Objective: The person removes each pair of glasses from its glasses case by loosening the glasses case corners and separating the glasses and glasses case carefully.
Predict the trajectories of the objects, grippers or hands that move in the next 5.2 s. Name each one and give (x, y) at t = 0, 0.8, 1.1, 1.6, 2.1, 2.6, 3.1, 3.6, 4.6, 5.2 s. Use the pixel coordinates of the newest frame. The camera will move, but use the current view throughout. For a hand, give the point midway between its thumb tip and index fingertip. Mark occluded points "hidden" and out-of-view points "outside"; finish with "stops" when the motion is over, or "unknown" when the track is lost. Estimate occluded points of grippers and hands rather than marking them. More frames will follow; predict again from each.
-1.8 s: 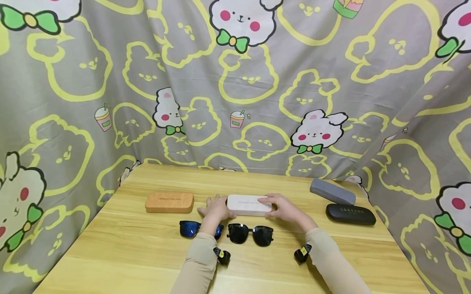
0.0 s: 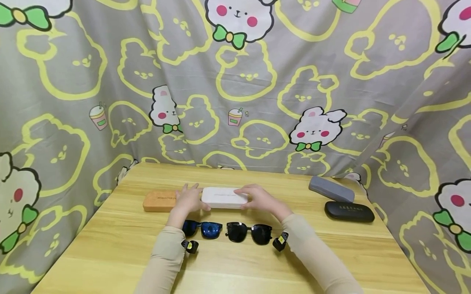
left hand: (206, 200) (201, 204) (200, 206) (200, 204) (200, 197) (210, 188) (226, 182) (248, 183) (287, 194) (307, 202)
right hand: (237, 201) (231, 204) (230, 205) (233, 204) (241, 201) (260, 200) (277, 199) (292, 200) (329, 201) (346, 205)

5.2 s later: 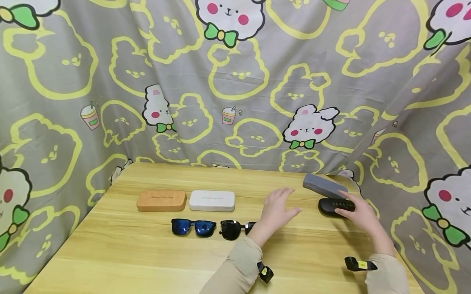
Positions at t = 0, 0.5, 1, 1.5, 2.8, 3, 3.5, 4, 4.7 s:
black glasses case: (341, 207) (341, 207) (341, 207) (342, 208) (341, 208) (342, 207) (337, 199) (326, 196) (308, 196)
right hand: (338, 202) (349, 207) (350, 208) (353, 209) (353, 210) (352, 208) (348, 201) (338, 197) (320, 197)

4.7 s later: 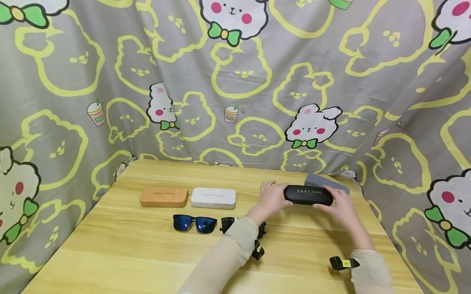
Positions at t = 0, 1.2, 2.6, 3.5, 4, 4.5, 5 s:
black glasses case: (308, 194) (282, 202) (279, 206) stops
left hand: (293, 194) (267, 202) (265, 207) stops
right hand: (321, 196) (294, 204) (290, 208) stops

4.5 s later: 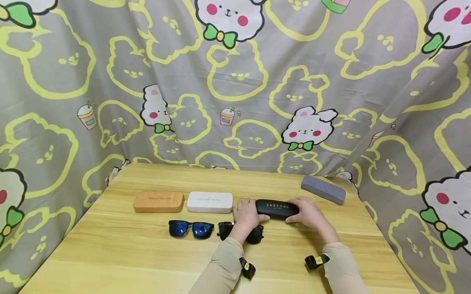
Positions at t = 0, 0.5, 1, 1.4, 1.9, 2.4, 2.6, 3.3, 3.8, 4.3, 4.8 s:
right hand: (287, 212) (287, 211) (287, 210) (288, 210) (288, 209) (288, 207) (289, 207) (289, 204) (289, 203) (290, 199) (288, 198)

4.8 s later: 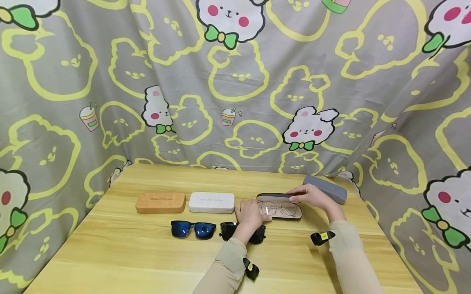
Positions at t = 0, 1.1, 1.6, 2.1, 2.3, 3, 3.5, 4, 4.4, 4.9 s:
right hand: (290, 198) (293, 196) (297, 202) (302, 207) (300, 208) (294, 210) (291, 211) stops

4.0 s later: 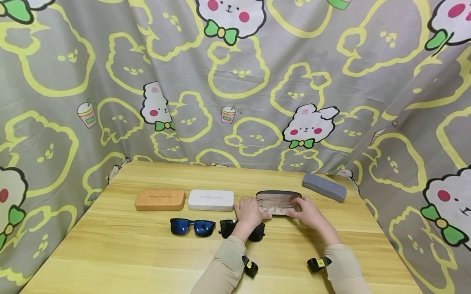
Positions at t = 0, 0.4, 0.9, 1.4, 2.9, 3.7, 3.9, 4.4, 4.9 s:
clear wire-frame glasses: (277, 206) (277, 206) (277, 206) (277, 206) (283, 206) (290, 212) (291, 213) (293, 220) (293, 225)
right hand: (290, 209) (289, 209) (289, 209) (290, 207) (297, 207) (305, 213) (306, 216) (306, 221) (306, 227)

